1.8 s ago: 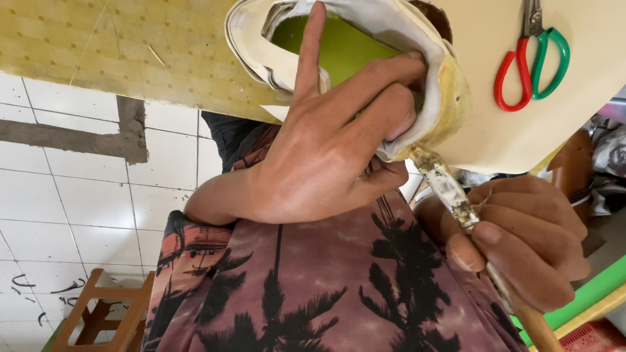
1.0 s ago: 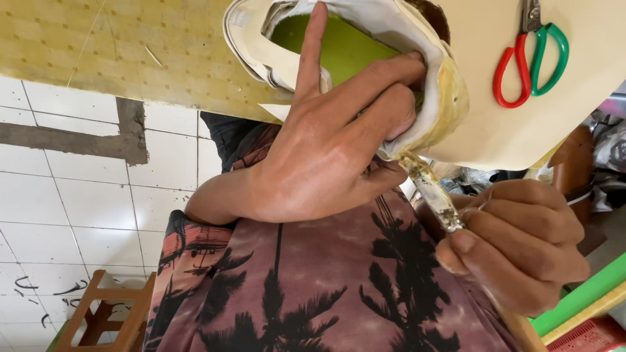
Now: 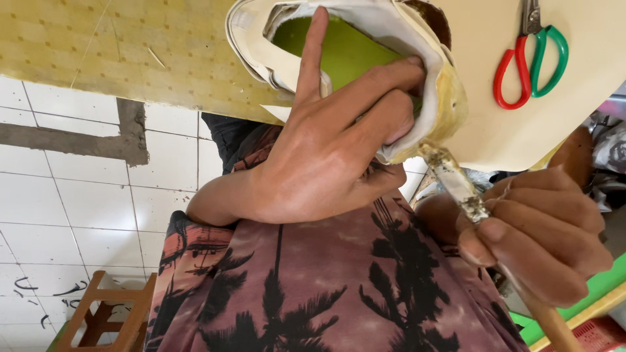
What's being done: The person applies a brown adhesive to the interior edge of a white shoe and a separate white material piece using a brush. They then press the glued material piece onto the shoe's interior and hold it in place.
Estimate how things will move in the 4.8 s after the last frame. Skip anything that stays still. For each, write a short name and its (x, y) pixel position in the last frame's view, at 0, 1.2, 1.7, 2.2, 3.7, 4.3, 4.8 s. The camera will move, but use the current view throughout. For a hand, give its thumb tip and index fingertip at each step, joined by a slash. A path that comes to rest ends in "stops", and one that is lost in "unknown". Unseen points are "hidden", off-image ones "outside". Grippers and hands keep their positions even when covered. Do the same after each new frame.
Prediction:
white shoe with green insole: (345, 59) (359, 64) (356, 64) (355, 67) (382, 60) (354, 64) (341, 79)
wooden-handled glue brush: (499, 246) (536, 247) (508, 260) (525, 256) (538, 198) (515, 212) (531, 197)
left hand: (396, 138)/(388, 130) (426, 171)/(378, 152) (428, 160)/(379, 152) (422, 165)/(376, 156) (383, 129)/(401, 106) (330, 162)/(323, 147) (328, 183)/(319, 168)
right hand: (471, 246)/(496, 230) (484, 226)/(531, 227) (458, 248)/(491, 238) (470, 246)/(504, 232) (517, 209)/(530, 199) (460, 197)/(478, 199) (479, 186)/(481, 187)

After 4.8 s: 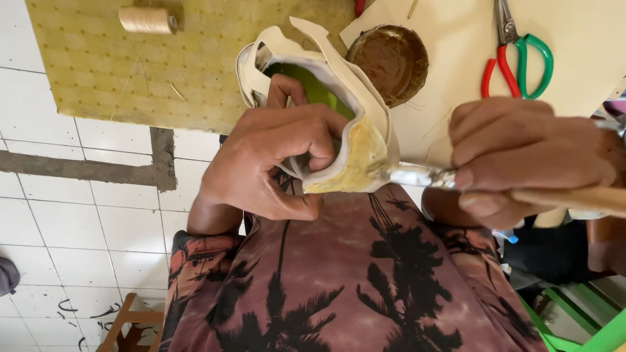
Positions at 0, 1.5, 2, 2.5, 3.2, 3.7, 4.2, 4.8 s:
white shoe with green insole: (325, 98) (316, 118) (319, 118) (321, 109) (327, 108) (330, 100) (235, 90) (215, 74)
wooden-handled glue brush: (509, 191) (495, 164) (521, 197) (508, 246) (501, 256) (511, 269) (460, 114) (411, 43)
small white material piece: hidden hidden (385, 167) (393, 151) (401, 151) (406, 136) (324, 95) (326, 64)
left hand: (322, 187)/(310, 171) (335, 216)/(308, 205) (339, 204)/(308, 201) (347, 191)/(318, 191) (352, 182)/(326, 194) (353, 172)/(329, 182) (283, 166)/(243, 166) (272, 84)/(252, 64)
right hand: (462, 184)/(463, 185) (447, 175)/(442, 164) (506, 199)/(491, 192) (458, 224)/(473, 220) (438, 235)/(439, 232) (465, 259)/(464, 257) (364, 180)/(412, 158) (354, 40)/(386, 50)

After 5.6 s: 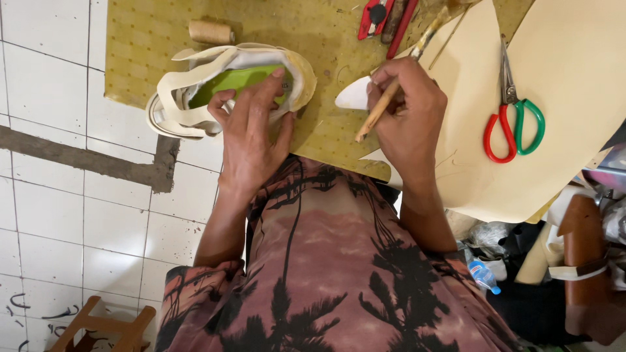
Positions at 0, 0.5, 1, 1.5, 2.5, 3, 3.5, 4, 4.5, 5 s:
wooden-handled glue brush: (403, 72) (401, 73) (447, 112) (444, 113) (457, 123) (500, 131) (418, 124) (400, 122) (399, 132) (399, 123)
small white material piece: (355, 95) (351, 88) (351, 88) (346, 86) (355, 119) (347, 116) stops
left hand: (284, 107)/(279, 74) (327, 130)/(338, 77) (323, 59)/(339, 5) (344, 149)/(349, 134) (352, 139)/(355, 128) (340, 147)/(341, 132) (339, 145)/(346, 132) (337, 146)/(340, 134) (344, 135)/(340, 133) (344, 133)/(340, 132)
right hand: (372, 86)/(375, 85) (391, 86)/(381, 79) (429, 104)/(427, 107) (390, 118)/(422, 111) (425, 108)/(430, 109) (513, 120)/(488, 124) (395, 112)/(396, 108) (378, 107)/(377, 109) (377, 117)/(379, 117) (380, 108)/(378, 104)

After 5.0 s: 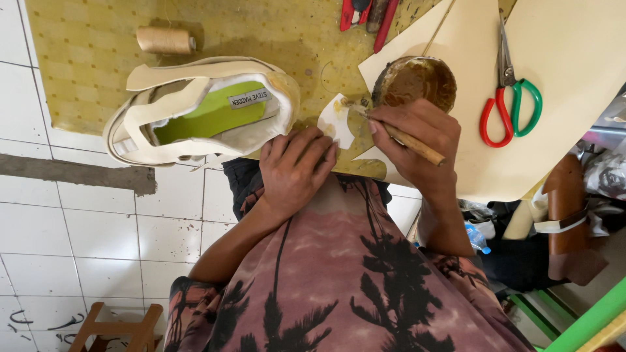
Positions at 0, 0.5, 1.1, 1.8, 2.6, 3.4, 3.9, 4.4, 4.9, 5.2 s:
wooden-handled glue brush: (394, 132) (396, 130) (394, 129) (385, 133) (371, 154) (374, 145) (371, 154) (381, 140) stops
left hand: (333, 142)/(329, 141) (333, 142)/(329, 142) (334, 141)/(327, 141) (333, 142)/(323, 146) (331, 146)/(327, 149) stops
right hand: (372, 116)/(369, 112) (368, 116)/(366, 112) (366, 115)/(365, 113) (360, 121)/(359, 118) (345, 141)/(347, 144) (349, 137)/(342, 137) (342, 147)/(341, 144) (355, 136)/(354, 134) stops

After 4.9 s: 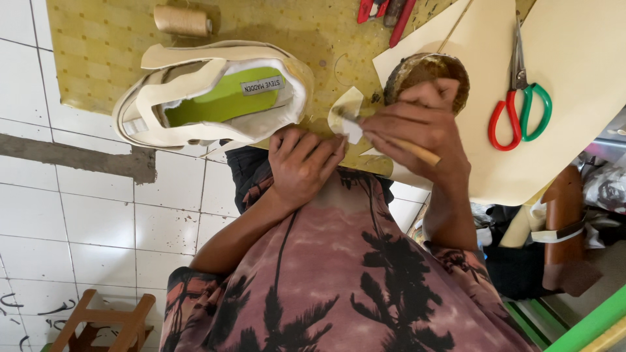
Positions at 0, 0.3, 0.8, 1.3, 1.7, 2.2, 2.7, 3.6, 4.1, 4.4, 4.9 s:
wooden-handled glue brush: (388, 136) (390, 134) (411, 124) (475, 124) (485, 126) (439, 143) (415, 136) (412, 144) (423, 127) (425, 126) (406, 122)
left hand: (341, 137)/(337, 142) (340, 137)/(337, 143) (338, 136)/(337, 143) (356, 153)/(350, 146) (347, 151)/(346, 138) (339, 153)/(341, 137) (334, 149)/(338, 145) (335, 152)/(343, 139) stops
right hand: (365, 130)/(367, 124) (365, 128)/(364, 124) (386, 108)/(384, 108) (442, 110)/(444, 111) (457, 106)/(455, 115) (406, 130)/(410, 125) (387, 119)/(389, 118) (384, 133)/(385, 134) (395, 113)/(393, 107) (395, 109)/(399, 115) (380, 109)/(382, 108)

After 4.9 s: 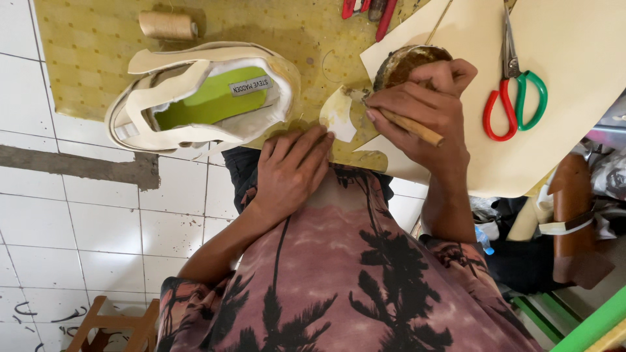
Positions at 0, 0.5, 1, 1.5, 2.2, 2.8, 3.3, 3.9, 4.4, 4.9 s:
wooden-handled glue brush: (393, 115) (400, 141) (402, 121) (472, 106) (521, 107) (395, 138) (412, 141) (404, 141) (413, 150) (397, 149)
left hand: (329, 146)/(331, 135) (330, 148)/(331, 136) (329, 148)/(331, 136) (328, 148)/(326, 140) (309, 146)/(309, 147) (309, 143)/(312, 144) stops
right hand: (367, 103)/(369, 102) (369, 137)/(371, 132) (370, 117)/(375, 107) (442, 92)/(445, 92) (496, 89)/(491, 97) (368, 129)/(368, 129) (379, 133)/(385, 139) (373, 131)/(375, 136) (380, 140)/(380, 147) (365, 142)/(366, 145)

